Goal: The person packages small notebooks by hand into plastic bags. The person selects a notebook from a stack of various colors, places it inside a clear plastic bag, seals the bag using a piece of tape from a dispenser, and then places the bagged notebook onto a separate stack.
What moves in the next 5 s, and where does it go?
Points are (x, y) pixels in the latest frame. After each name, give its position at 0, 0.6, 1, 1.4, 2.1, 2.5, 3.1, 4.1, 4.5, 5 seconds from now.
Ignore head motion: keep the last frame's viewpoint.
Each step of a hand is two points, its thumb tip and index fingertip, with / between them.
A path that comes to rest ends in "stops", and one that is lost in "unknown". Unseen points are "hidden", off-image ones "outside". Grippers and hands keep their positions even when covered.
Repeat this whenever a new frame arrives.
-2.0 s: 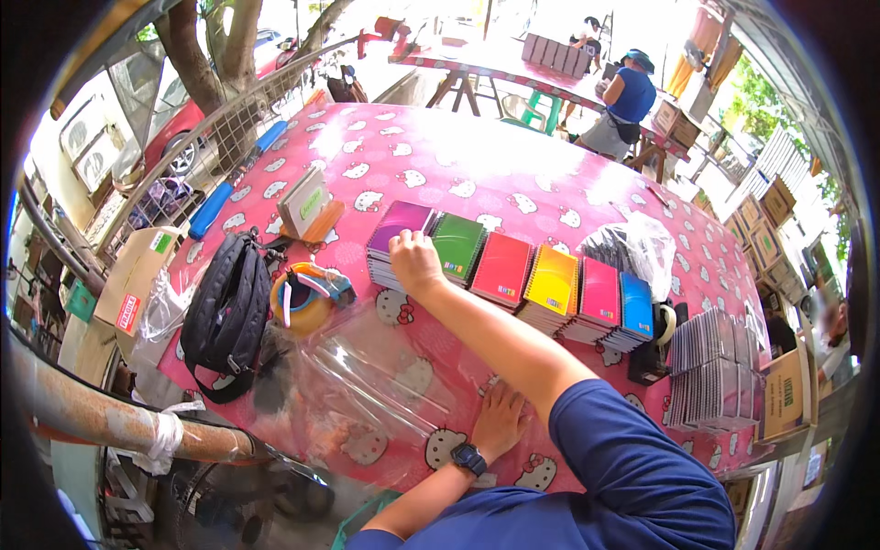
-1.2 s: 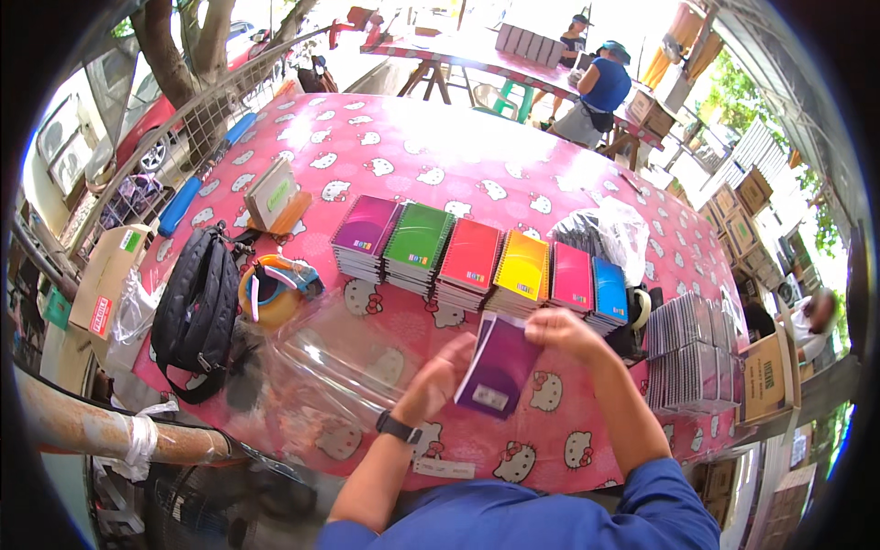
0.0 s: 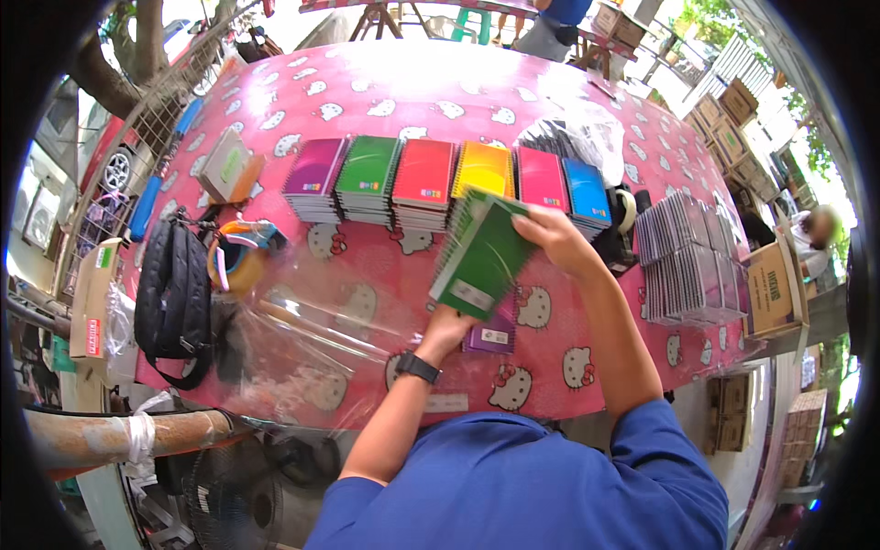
green spiral notebooks: (484, 256) (493, 325) (495, 331) (496, 333) hidden hidden hidden hidden hidden hidden
red spiral notebooks: (425, 170) (425, 170) (431, 169) (425, 176) (505, 320) (500, 319) (497, 322) hidden hidden hidden
yellow spiral notebooks: (484, 168) (484, 168) (484, 168) (484, 168) (484, 168) (484, 168) (510, 210) (491, 321) (512, 334) (512, 324)
pink spiral notebook: (542, 179) (542, 179) (542, 179) (542, 179) (542, 179) (542, 179) (542, 179) (556, 212) (489, 319) (481, 320)
left hand: (480, 310)/(476, 299) (490, 316)/(482, 300) (494, 318)/(484, 305) (497, 319)/(483, 303) (477, 281)/(496, 295) (491, 311)/(483, 300) (488, 310)/(481, 302) (487, 312)/(482, 301) (482, 304)/(484, 294) (484, 312)/(481, 298)
right hand: (514, 217)/(499, 218) (477, 224)/(483, 207) (436, 215)/(443, 172) (442, 204)/(435, 191) (520, 295)/(515, 292) (501, 208)/(517, 185) (549, 204)/(544, 206) (592, 213)/(590, 209) (515, 278)/(523, 265) (614, 216)/(623, 196)

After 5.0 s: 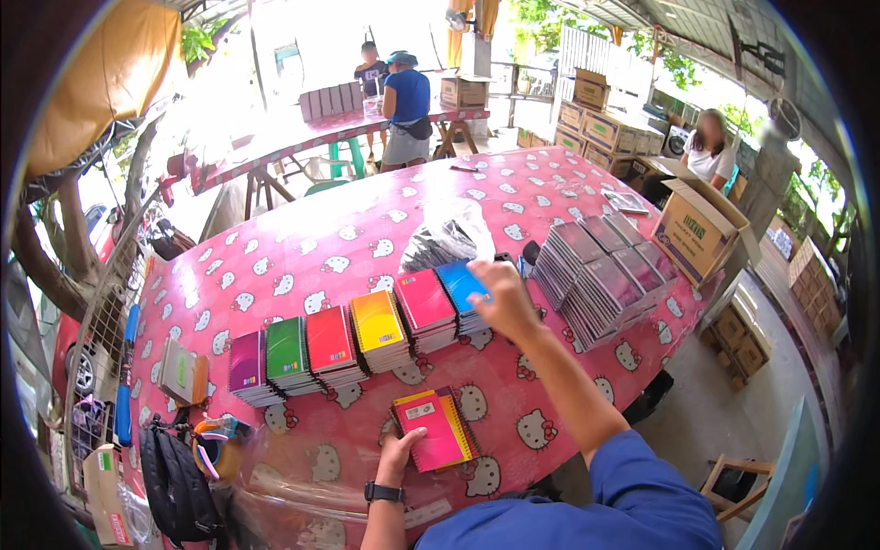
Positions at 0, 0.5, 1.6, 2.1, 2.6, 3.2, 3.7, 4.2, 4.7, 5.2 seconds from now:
blue spiral notebook: (461, 286) (476, 345) hidden hidden hidden hidden hidden hidden hidden hidden
clear plastic wrapper: hidden hidden hidden hidden hidden (480, 409) (446, 402) (443, 404) (439, 417) (439, 415)
left hand: (427, 427)/(422, 415) (424, 424)/(421, 415) (449, 435)/(404, 395) (453, 439)/(412, 403) (447, 437)/(417, 412) (429, 410)/(403, 414) (454, 414)/(395, 401) (447, 419)/(402, 403) (425, 421)/(398, 407) (413, 423)/(422, 417)
right hand: (488, 296)/(488, 274) (499, 354)/(508, 346) (454, 433)/(445, 386) (463, 440)/(451, 373) (450, 440)/(441, 399) (503, 389)/(509, 385) (456, 449)/(455, 445) (433, 354)/(435, 351) (442, 424)/(449, 410) (445, 420)/(455, 394)

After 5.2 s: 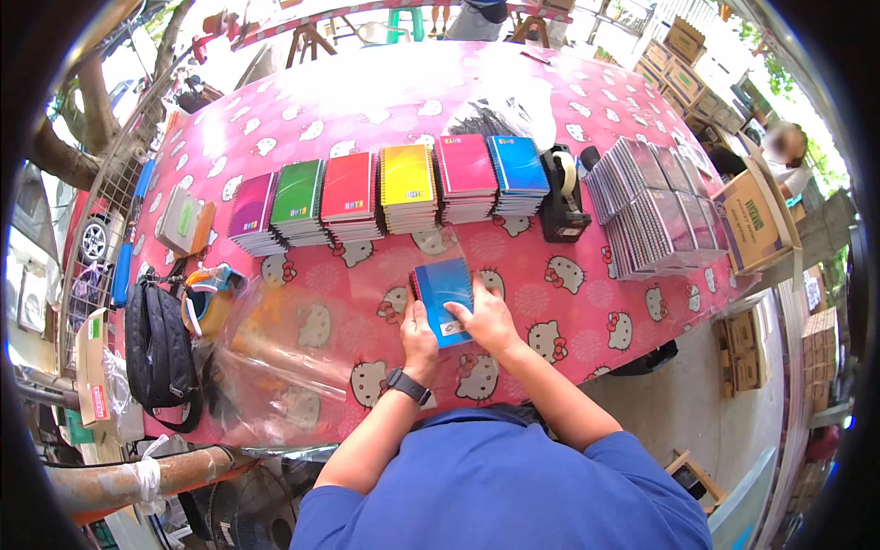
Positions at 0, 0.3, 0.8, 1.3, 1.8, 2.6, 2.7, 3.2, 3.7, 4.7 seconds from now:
clear plastic wrapper: (445, 297) (440, 295) (414, 297) (439, 299) (447, 303) (449, 305) (451, 307) (445, 293) (452, 301) (450, 303)
left hand: (415, 300)/(427, 295) (415, 301)/(417, 295) (382, 321)/(354, 311) (445, 338)/(450, 324) (418, 269)/(418, 244) (439, 326)/(421, 284) unknown
right hand: (451, 304)/(468, 278) (443, 308)/(447, 270) (438, 307)/(448, 267) (416, 305)/(432, 304) (428, 301)/(436, 303) (465, 346)/(453, 278) (459, 349)/(449, 280) (454, 355)/(444, 340) (588, 206)/(601, 201) (450, 305)/(478, 280)

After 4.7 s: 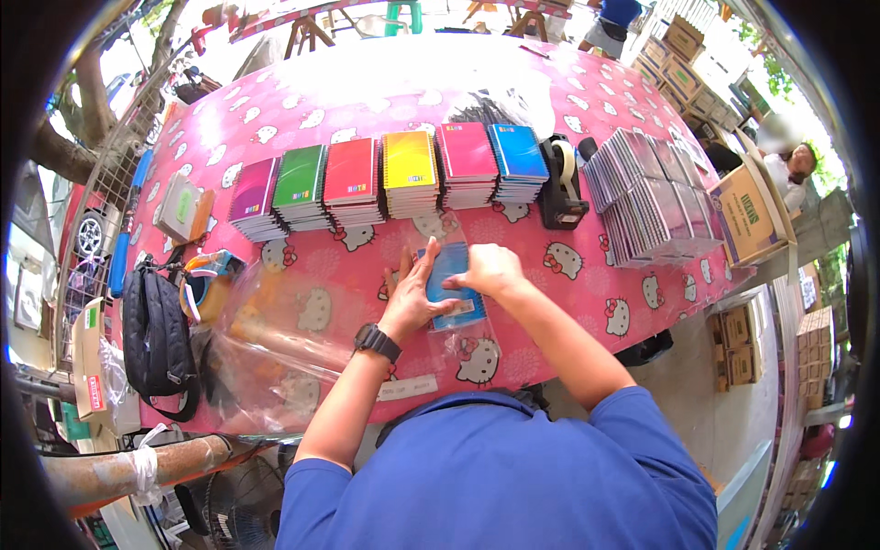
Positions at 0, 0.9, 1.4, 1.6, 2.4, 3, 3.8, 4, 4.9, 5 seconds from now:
bundle of assorted spiral notebooks: (451, 287) (468, 281) (470, 291) stops
clear plastic wrapper: (451, 287) (468, 272) (469, 279) (474, 283) (462, 282) stops
left hand: (457, 309)/(430, 238) (464, 315)/(448, 257) (438, 262)/(434, 218) (445, 249)/(454, 202) (420, 341)/(441, 301) (439, 350)/(468, 303) (444, 358)/(475, 310) (441, 360)/(476, 310) (459, 327)/(464, 302) (465, 324)/(464, 299)
right hand: (451, 289)/(478, 266) (475, 311)/(487, 253) (499, 261)/(502, 220) (496, 247)/(505, 233) (508, 334)/(472, 313) (503, 344)/(469, 317) (569, 191)/(573, 200) (574, 218)/(574, 223) (487, 323)/(486, 307) (494, 286)/(494, 278)

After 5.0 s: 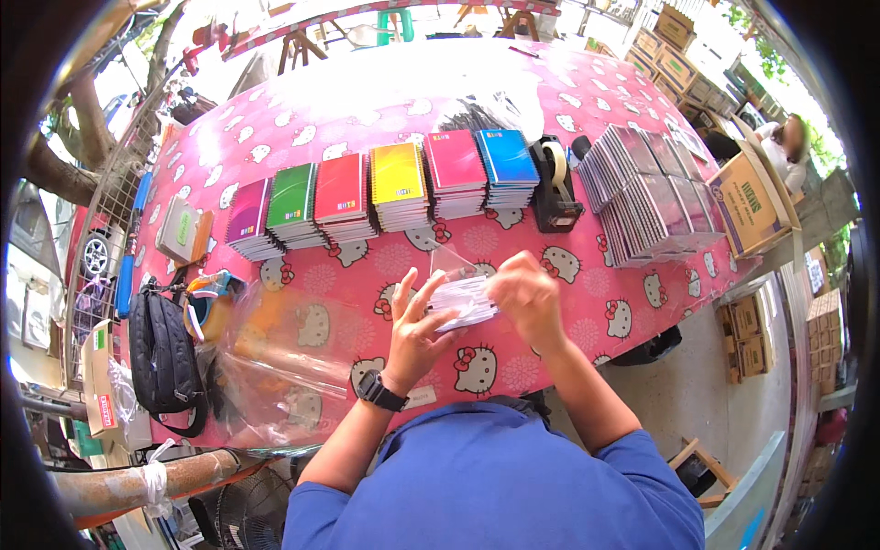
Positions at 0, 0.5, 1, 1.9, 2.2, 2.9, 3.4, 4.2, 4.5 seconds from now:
left hand: (460, 333)/(458, 309) (466, 330)/(460, 300) (448, 303)/(411, 262) unknown
right hand: (486, 296)/(485, 287) (486, 322)/(477, 282) (456, 304)/(470, 291) (581, 196)/(583, 197) (500, 252)/(501, 254) (516, 281)/(519, 281) (477, 341)/(474, 282) (492, 348)/(486, 318) (496, 347)/(469, 324)

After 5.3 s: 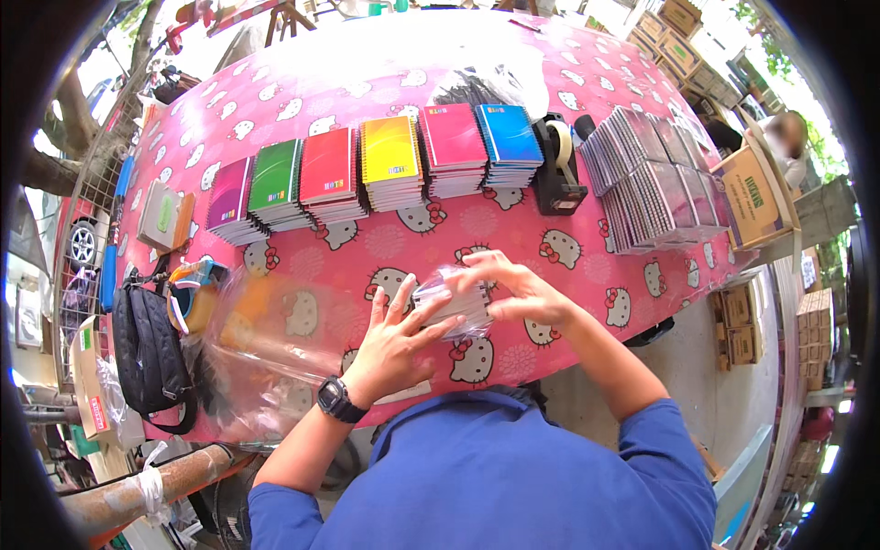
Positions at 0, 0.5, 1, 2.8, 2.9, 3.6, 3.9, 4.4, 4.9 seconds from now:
left hand: (428, 365)/(460, 321) (429, 361)/(464, 320) (428, 363)/(460, 319) (446, 333)/(449, 316) (445, 332)/(450, 316) (444, 307)/(427, 268) (443, 296)/(395, 242) (464, 366)/(466, 324) (474, 369)/(480, 324)
right hand: (490, 329)/(457, 298) (578, 174)/(584, 186) (529, 217)/(532, 226) (467, 343)/(471, 317) (466, 342)/(472, 321) (460, 326)/(470, 308) (448, 308)/(461, 291) (525, 185)/(526, 185) (575, 210)/(574, 213)

